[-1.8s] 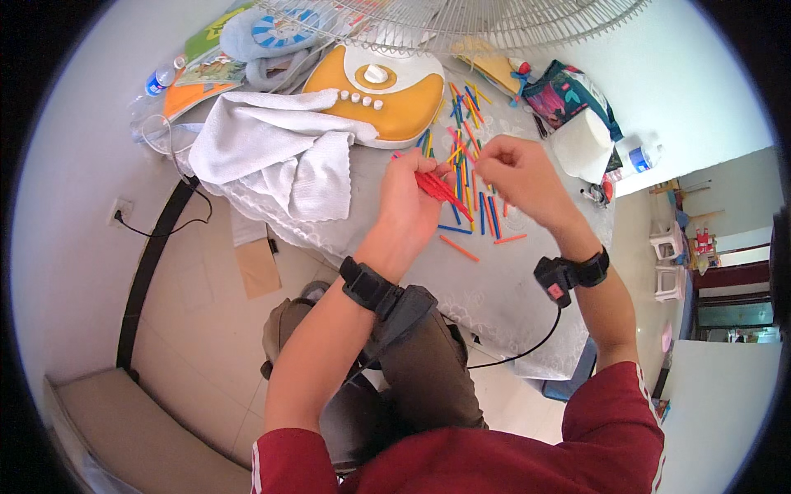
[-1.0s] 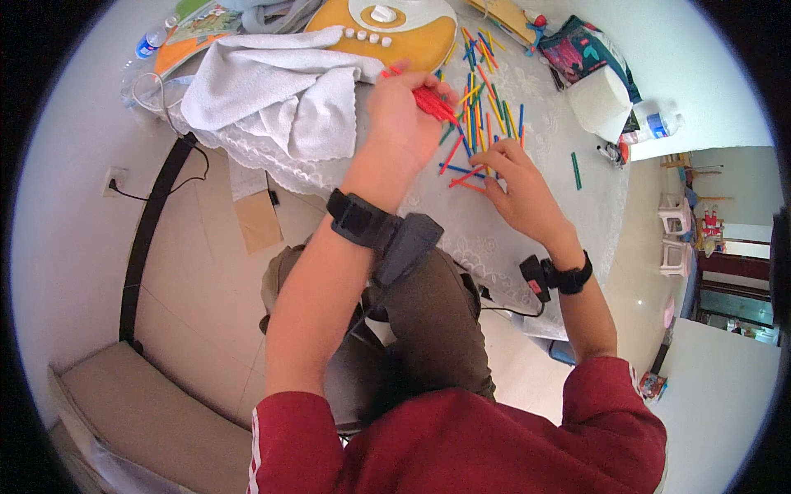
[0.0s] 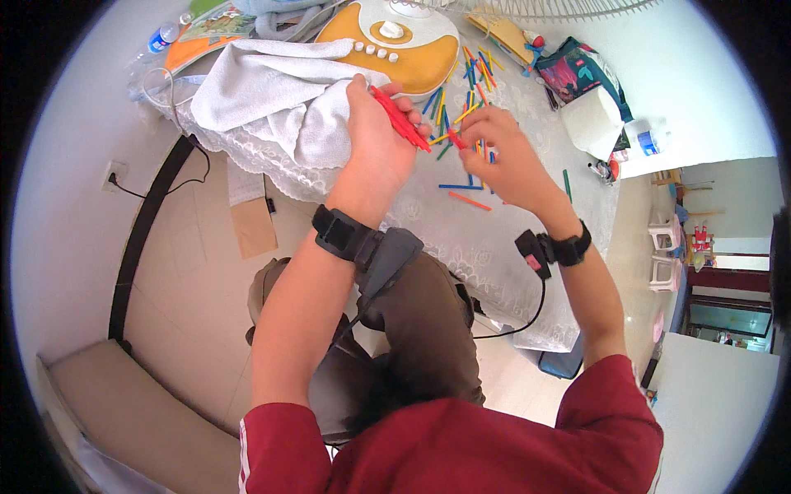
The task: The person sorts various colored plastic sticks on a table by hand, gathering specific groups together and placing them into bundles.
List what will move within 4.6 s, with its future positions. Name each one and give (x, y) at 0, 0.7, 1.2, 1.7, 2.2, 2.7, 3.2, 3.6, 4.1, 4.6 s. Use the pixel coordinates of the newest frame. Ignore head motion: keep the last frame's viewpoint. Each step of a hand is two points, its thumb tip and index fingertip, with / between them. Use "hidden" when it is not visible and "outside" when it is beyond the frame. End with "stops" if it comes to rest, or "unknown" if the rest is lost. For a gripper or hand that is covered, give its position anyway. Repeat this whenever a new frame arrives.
bundle of red sticks: (399, 119) (438, 117) (461, 108) (448, 111) (511, 194) (513, 196) (597, 189) (585, 182) (582, 179) (584, 185)
left hand: (363, 79)/(402, 88) (395, 80)/(421, 95) (437, 75)/(457, 91) (432, 87)/(420, 114) (467, 136)/(479, 177) (478, 147)/(487, 187) (462, 141)/(474, 167) (451, 142)/(451, 156) (471, 161)/(464, 169) (471, 164)/(462, 171)
right hand: (465, 160)/(465, 155) (464, 109)/(450, 109) (465, 90)/(452, 96) (450, 188)/(448, 174) (476, 206)/(494, 193) (478, 209)/(487, 200) (583, 194)/(584, 203) (581, 188)/(589, 188) (578, 185)/(589, 185) (567, 188)/(572, 190)

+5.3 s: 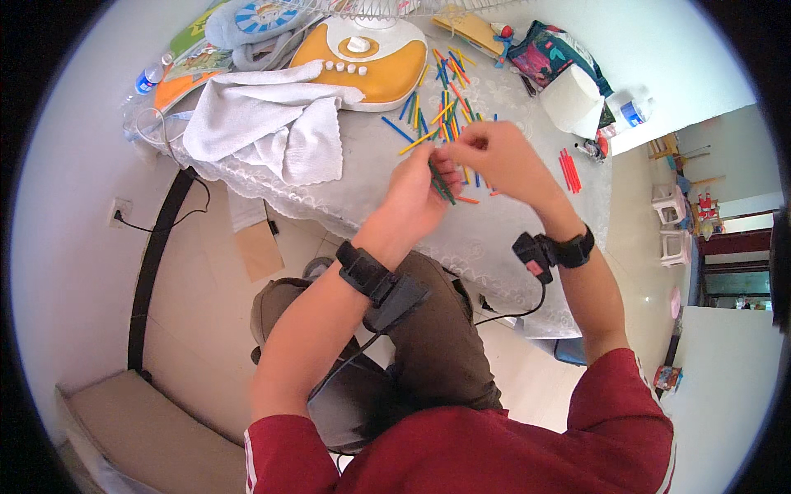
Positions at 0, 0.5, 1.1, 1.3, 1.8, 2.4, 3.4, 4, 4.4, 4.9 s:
bundle of green sticks: (441, 183) (397, 155) (405, 140) (417, 130) hidden hidden hidden hidden (414, 110) (421, 129)
left hand: (430, 138)/(443, 154) (378, 118)/(406, 128) (395, 119)/(415, 127) (433, 128)/(433, 146) (434, 154)/(420, 155) (416, 142)/(405, 137) (413, 144)/(390, 146) (408, 145)/(387, 147) (425, 123)/(421, 118) (407, 98)/(419, 106)
right hand: (449, 155)/(461, 162) (468, 139)/(478, 145) (489, 116)/(499, 121) (486, 105)/(493, 104) (478, 133)/(495, 136) (484, 116)/(493, 121) (416, 132)/(427, 130) (489, 113)/(502, 122) (468, 115)/(482, 124) (463, 117)/(475, 124)

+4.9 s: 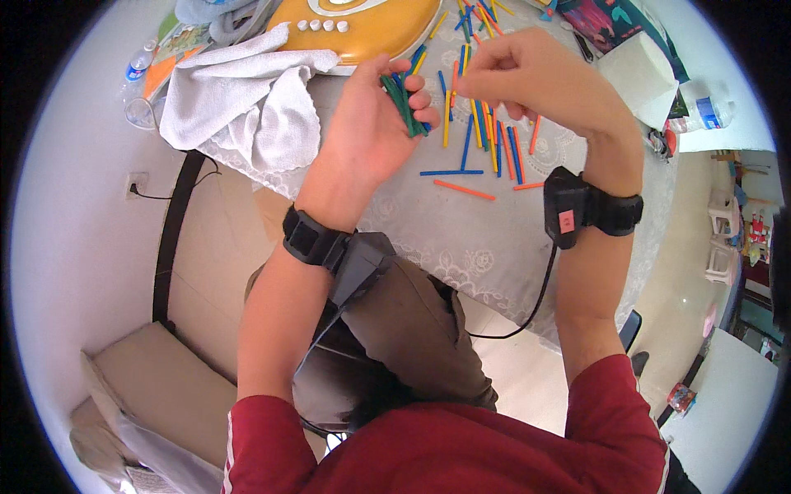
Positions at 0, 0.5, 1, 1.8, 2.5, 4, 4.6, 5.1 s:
bundle of green sticks: (403, 104) (390, 108) (389, 109) (404, 114) (368, 117) (383, 119) (388, 123) (367, 119)
left hand: (393, 59)/(410, 68) (392, 60)/(398, 73) (393, 61)/(397, 73) (397, 58)/(403, 80) (359, 50)/(359, 71) (377, 67)/(385, 79) (387, 63)/(396, 81) (343, 67)/(350, 76)
right hand: (465, 85)/(488, 94) (500, 159)/(479, 90) (486, 154)/(491, 95) (443, 129)/(425, 57) (418, 86)/(429, 44) (471, 47)/(478, 32) (471, 40)/(486, 52) (415, 70)/(428, 74)

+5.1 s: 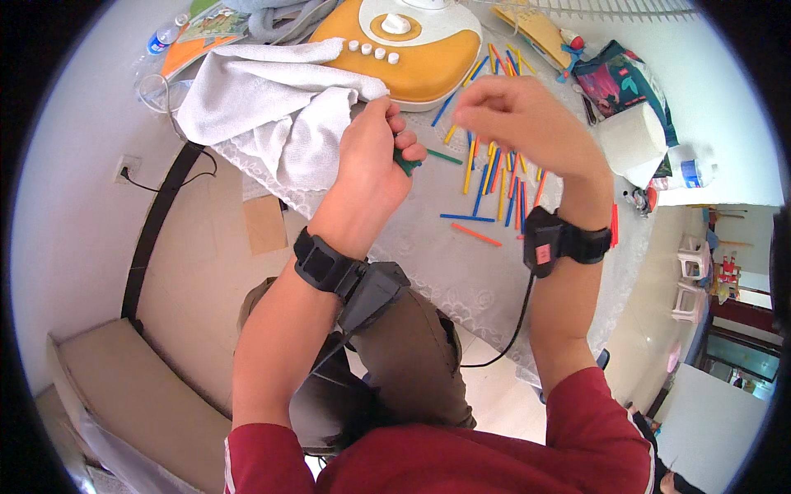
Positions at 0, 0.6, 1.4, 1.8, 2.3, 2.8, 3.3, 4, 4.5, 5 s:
bundle of green sticks: (403, 156) (420, 165) (425, 156) (412, 153) (402, 170) (433, 171) (433, 183) (439, 167) (442, 174) (430, 166)
left hand: (391, 99)/(395, 110) (423, 105)/(421, 121) (419, 108)/(435, 124) (407, 105)/(410, 117) (412, 121)/(407, 130) (436, 123)/(433, 134) (450, 132)/(446, 129) (431, 124)/(437, 129) (442, 128)/(449, 136) (417, 111)/(436, 126)
right hand: (464, 123)/(469, 126) (498, 96)/(504, 89) (513, 113)/(521, 125) (478, 133)/(481, 136) (461, 164)/(469, 161) (495, 115)/(508, 132) (501, 140)/(520, 149) (507, 114)/(522, 135) (511, 110)/(523, 124) (466, 129)/(479, 118)

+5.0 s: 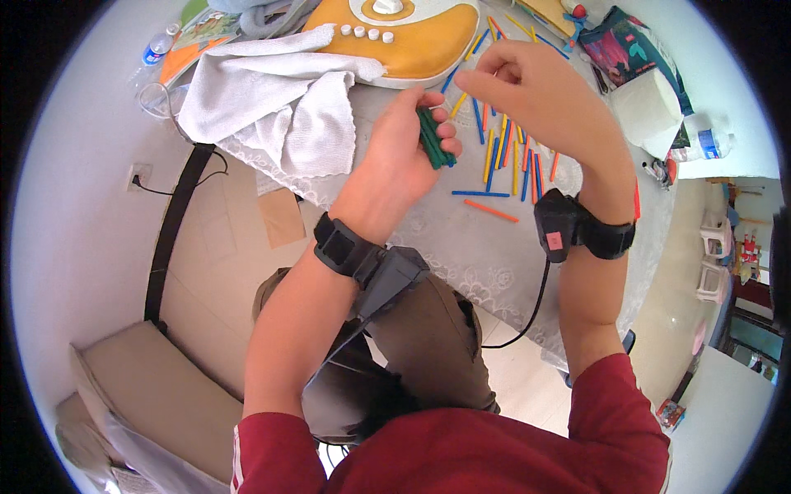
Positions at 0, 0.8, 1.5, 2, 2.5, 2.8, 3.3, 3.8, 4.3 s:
bundle of green sticks: (433, 138) (508, 216) (619, 237) (617, 195) (605, 188) stops
bundle of orange sticks: hidden hidden hidden hidden hidden hidden (570, 187) (556, 172) (554, 170)
left hand: (418, 87)/(440, 101) (494, 95)/(533, 157) (546, 148)/(556, 175) (542, 145)/(544, 177) (539, 151)/(535, 183) (523, 142)/(517, 169) (499, 198)/(492, 194) (488, 205)/(485, 192) (482, 181)/(473, 171)
right hand: (469, 99)/(482, 88) (479, 226)/(493, 152) (591, 234)/(609, 190) (605, 208)/(607, 168) (609, 212)/(602, 163) (598, 209)/(598, 184) (574, 209)/(577, 205) (551, 173)/(555, 186) (550, 183)/(565, 196)

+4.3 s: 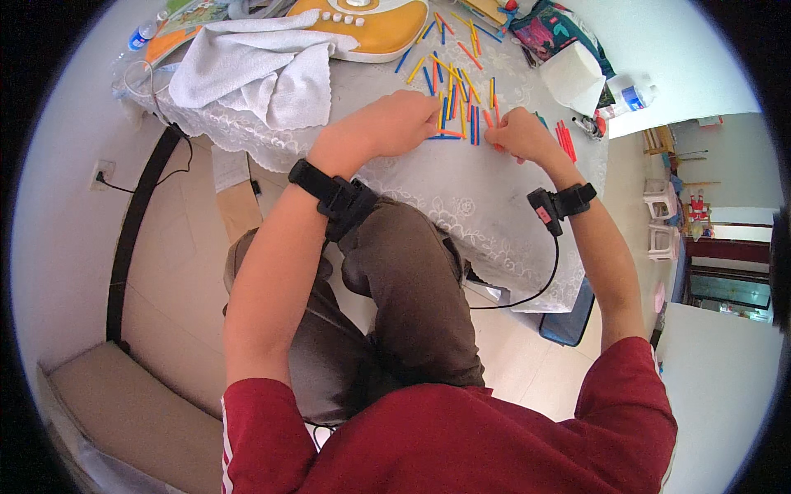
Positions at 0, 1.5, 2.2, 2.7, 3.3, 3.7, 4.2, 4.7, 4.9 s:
bundle of orange sticks: (493, 126) (480, 99) (414, 89) (396, 81) (405, 98) (411, 105) (412, 103) (417, 89) (420, 97)
left hand: (435, 129)/(426, 123) (469, 110)/(475, 111) (412, 60)/(428, 70) (393, 55)/(407, 64) (409, 62)/(417, 73) (415, 71)/(419, 81) (412, 69)/(422, 83) (420, 56)/(430, 67) (421, 63)/(429, 74)
right hand: (491, 136)/(506, 147) (479, 97)/(486, 115) (450, 68)/(459, 79) (458, 118)/(459, 91) (470, 108)/(471, 101) (480, 113)/(479, 108) (490, 97)/(488, 95) (488, 107)/(489, 98) (490, 148)/(485, 108)

